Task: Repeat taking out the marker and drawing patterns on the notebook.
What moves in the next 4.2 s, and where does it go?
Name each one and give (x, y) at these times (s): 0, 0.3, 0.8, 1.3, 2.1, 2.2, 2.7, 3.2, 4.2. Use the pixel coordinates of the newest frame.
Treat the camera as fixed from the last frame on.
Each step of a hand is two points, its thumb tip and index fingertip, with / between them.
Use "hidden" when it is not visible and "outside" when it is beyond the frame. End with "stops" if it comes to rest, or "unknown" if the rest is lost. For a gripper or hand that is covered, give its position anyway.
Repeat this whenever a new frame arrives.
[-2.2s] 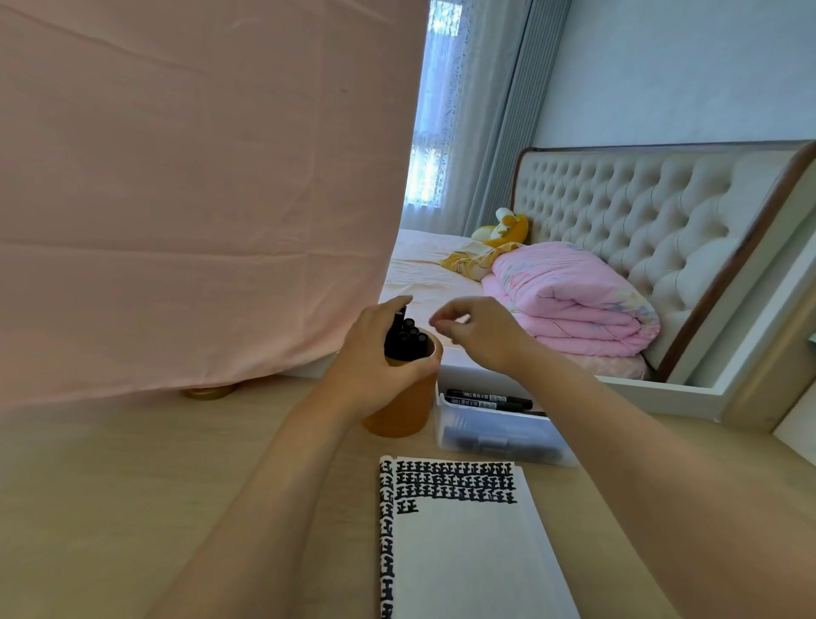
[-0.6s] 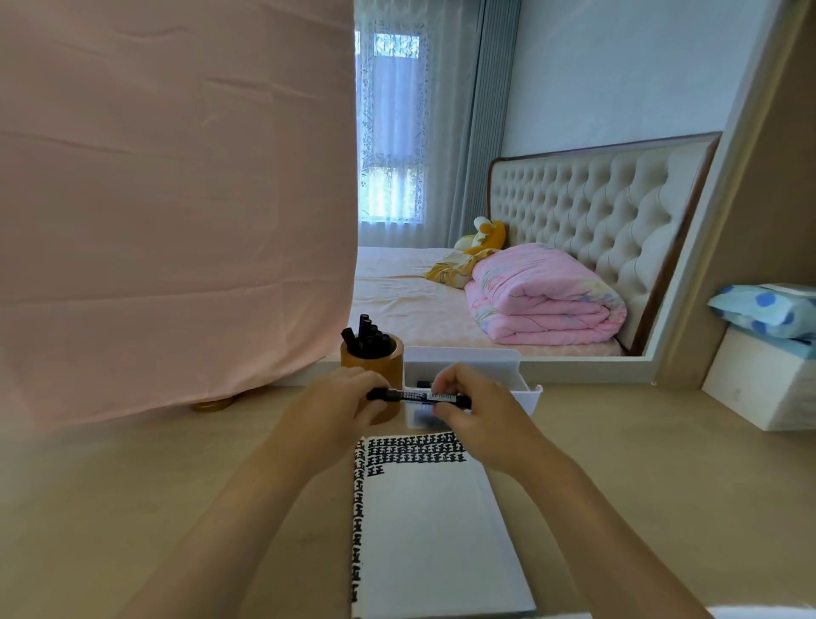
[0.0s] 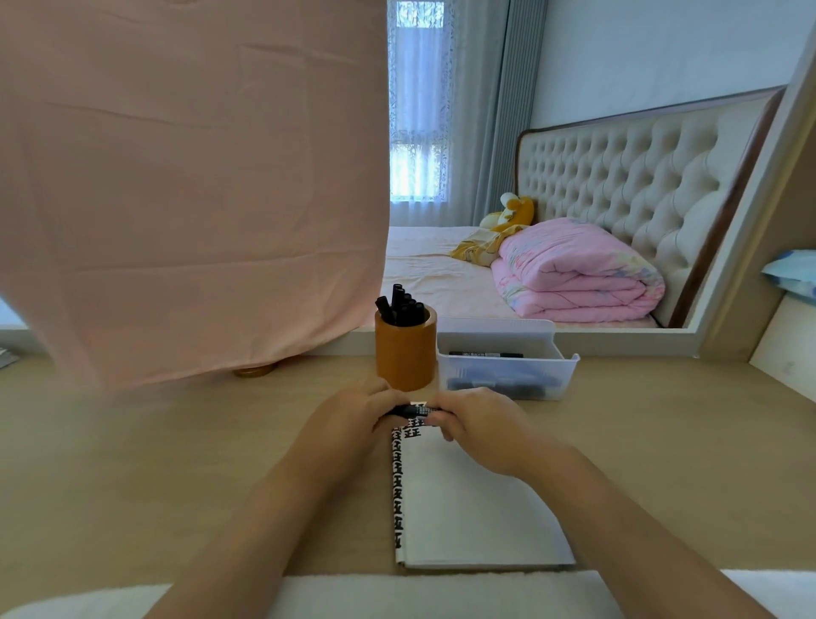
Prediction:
black marker: (423, 411) (421, 406) (449, 397) (442, 373) (463, 401) (461, 408) (462, 414) stops
black marker cap: (399, 411) (399, 407) (360, 394) (361, 418) (348, 422) hidden hidden hidden hidden
left hand: (406, 415)/(416, 401) (406, 405)/(420, 399) (365, 394)/(372, 394) (373, 412)/(372, 394) (425, 480)/(435, 458) (424, 475)/(431, 451) (421, 474)/(427, 435) stops
right hand: (426, 408)/(426, 416) (430, 407)/(420, 397) (452, 391)/(449, 404) (467, 388)/(426, 371) (436, 406)/(446, 408) (434, 413)/(446, 418) (430, 418)/(443, 422) (429, 422)/(443, 425) (431, 428)/(443, 427)

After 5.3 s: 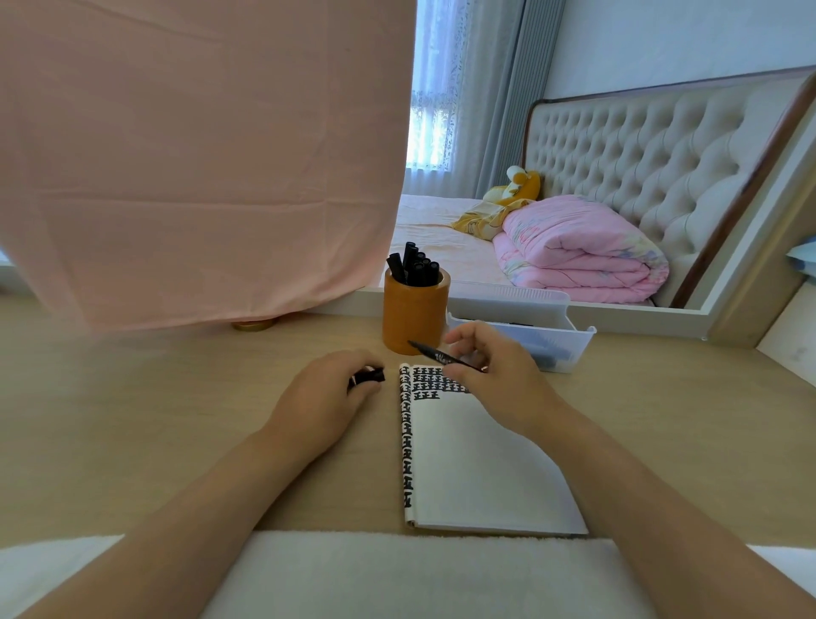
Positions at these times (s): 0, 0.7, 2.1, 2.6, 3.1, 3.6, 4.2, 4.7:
black marker: (445, 359) (424, 386) (467, 232) (440, 254) (440, 270) stops
black marker: (493, 324) (493, 324) (493, 324) (493, 324) (493, 324) (488, 329) (496, 290) (467, 339)
black marker cap: (370, 376) (387, 384) (485, 200) (441, 241) hidden hidden hidden hidden
black marker cap: hidden hidden (463, 318) (463, 318) (463, 318) (467, 325) (470, 282) (439, 335)
left hand: (378, 380)/(386, 361) (399, 386)/(412, 374) (449, 267)/(400, 222) (423, 264)/(410, 225) (435, 264)/(426, 233) (437, 292)/(414, 238) (436, 263)/(428, 220) (442, 342)/(456, 327)
right hand: (444, 364)/(443, 346) (422, 390)/(412, 367) (469, 226)/(467, 216) (438, 257)/(438, 276) (471, 271)/(455, 276) (483, 327)/(477, 323) (518, 302)/(512, 291) (485, 343)/(462, 329)

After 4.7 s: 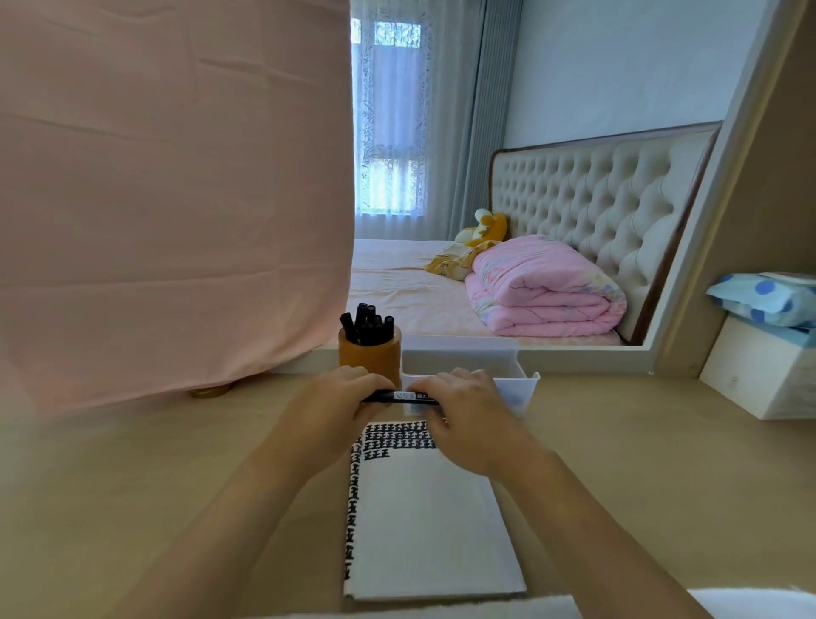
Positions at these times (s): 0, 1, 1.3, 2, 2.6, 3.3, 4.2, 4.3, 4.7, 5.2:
black marker: (409, 397) (397, 427) (414, 418) (436, 411) (427, 438) (427, 442) (427, 446) (427, 445) (439, 426) (414, 417)
black marker cap: (380, 396) (351, 417) (330, 436) stops
left hand: (386, 402)/(399, 386) (352, 417)/(365, 416) (334, 432)/(343, 419) (366, 469)/(374, 465) (385, 509)/(399, 474) (384, 506)/(398, 475) (384, 507)/(398, 474) (384, 507)/(398, 474) (384, 501)/(400, 469) (326, 439)/(329, 410)
right hand: (425, 401)/(405, 387) (403, 420)/(397, 418) (419, 417)/(402, 401) (415, 393)/(406, 402) (400, 442)/(410, 444) (397, 445)/(409, 447) (393, 451)/(405, 453) (395, 453)/(407, 454) (410, 421)/(419, 425) (419, 405)/(393, 382)

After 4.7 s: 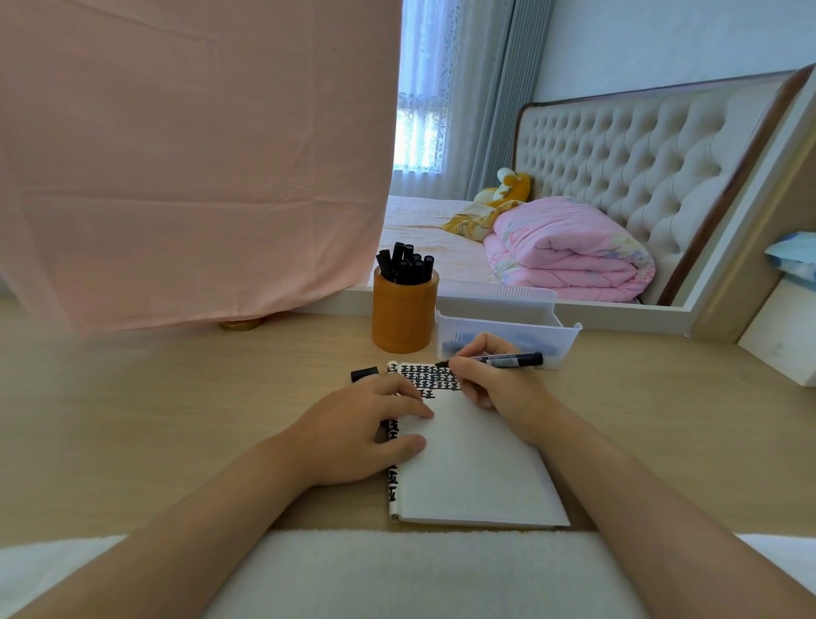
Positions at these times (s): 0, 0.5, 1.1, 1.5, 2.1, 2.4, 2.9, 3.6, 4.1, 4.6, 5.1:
black marker: (491, 361) (464, 352) (433, 367) (416, 378) (424, 386) (424, 368) (474, 254) (432, 245) (420, 259) (428, 260) (428, 260)
black marker cap: (365, 374) (364, 375) (373, 374) (380, 378) (409, 386) (396, 358) (491, 218) (434, 233) hidden hidden hidden
left hand: (427, 433)/(440, 406) (362, 374)/(364, 348) (371, 376)/(384, 363) (382, 382)/(396, 368) (407, 387)/(419, 379) (403, 366)/(412, 349) (412, 268)/(375, 233) (405, 279)/(399, 237) (429, 274)/(399, 220) (433, 292)/(397, 232) (433, 291)/(392, 226)
right hand: (452, 360)/(460, 364) (461, 345)/(435, 320) (438, 367)/(427, 353) (425, 376)/(412, 361) (419, 357)/(423, 377) (416, 364)/(403, 366) (474, 241)/(473, 237) (427, 246)/(419, 243) (422, 263)/(414, 242) (462, 301)/(456, 297) (468, 326)/(464, 325)

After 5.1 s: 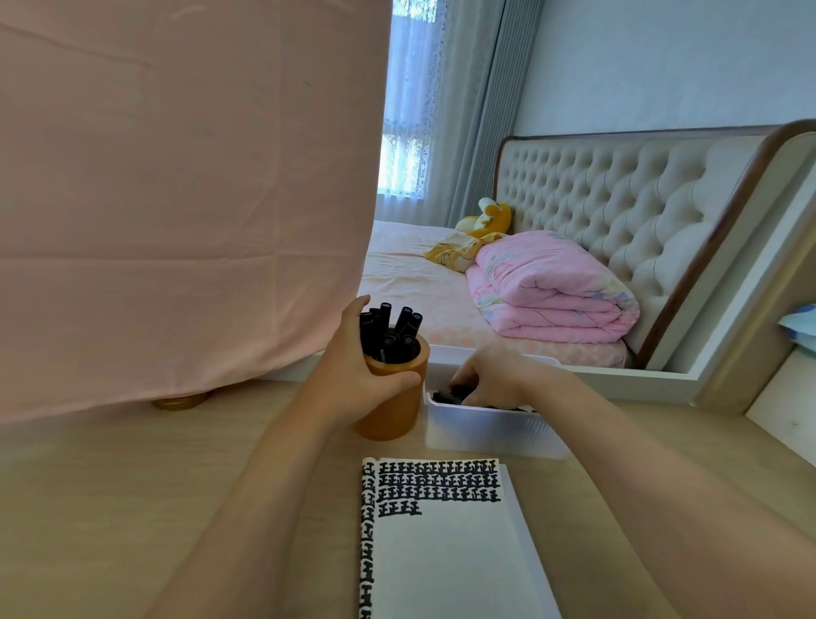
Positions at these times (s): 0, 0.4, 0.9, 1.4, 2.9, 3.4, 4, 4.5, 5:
black marker: (464, 397) (472, 373) (489, 363) (464, 435) (460, 467) (462, 455) (485, 473) (487, 489) (483, 495)
black marker cap: hidden (452, 370) (447, 371) (416, 433) (333, 471) (337, 481) hidden hidden hidden
left hand: (420, 373)/(371, 290) (429, 380)/(371, 292) (430, 337)/(430, 303) (423, 445)/(438, 426) (337, 470)/(351, 477) (345, 479)/(356, 464) (422, 584)/(432, 550) (427, 611)/(439, 561) (427, 612)/(439, 558)
right hand: (459, 404)/(454, 401) (445, 379)/(443, 369) (521, 355)/(523, 354) (497, 438)/(494, 434) (465, 468)/(454, 451) (465, 463)/(441, 462) (454, 463)/(447, 454) (437, 493)/(452, 504) (433, 495)/(454, 507)

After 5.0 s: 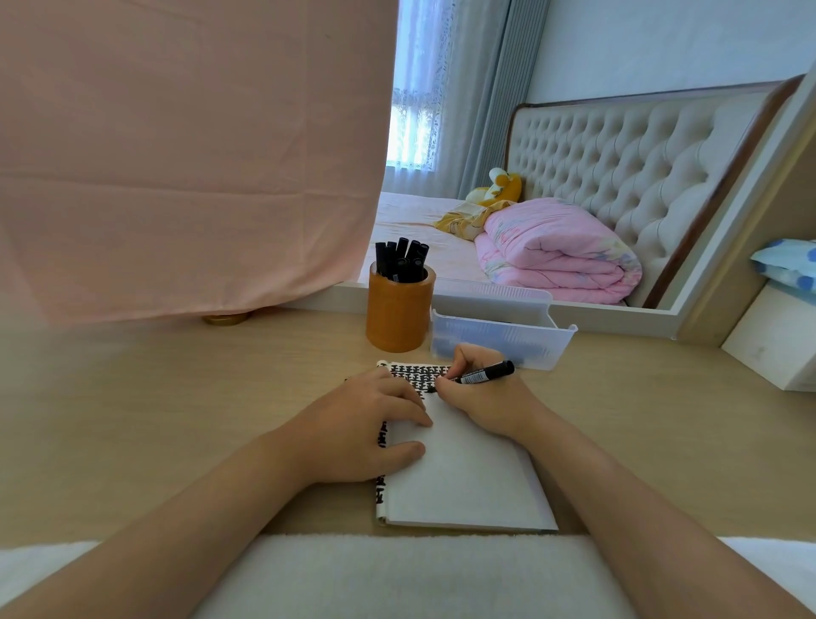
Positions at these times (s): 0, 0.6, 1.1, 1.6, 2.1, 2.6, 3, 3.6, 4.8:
black marker: (474, 376) (477, 378) (477, 379) (479, 366) (459, 373) (436, 363) (420, 370) (414, 372) (443, 235)
black marker cap: hidden hidden hidden hidden (357, 379) (374, 364) (379, 369) (392, 370) (458, 209)
left hand: (427, 443)/(438, 418) (427, 444)/(438, 418) (428, 442)/(439, 418) (413, 408)/(430, 388) (359, 376)/(362, 364) (375, 374)/(391, 359) (381, 377)/(400, 361) (386, 370)/(405, 374) (417, 258)/(379, 215)
right hand: (434, 380)/(450, 384) (435, 381)/(450, 385) (434, 383)/(448, 389) (443, 366)/(446, 362) (465, 349)/(429, 336) (440, 365)/(427, 353) (430, 370)/(417, 358) (416, 370)/(399, 358) (440, 234)/(439, 221)

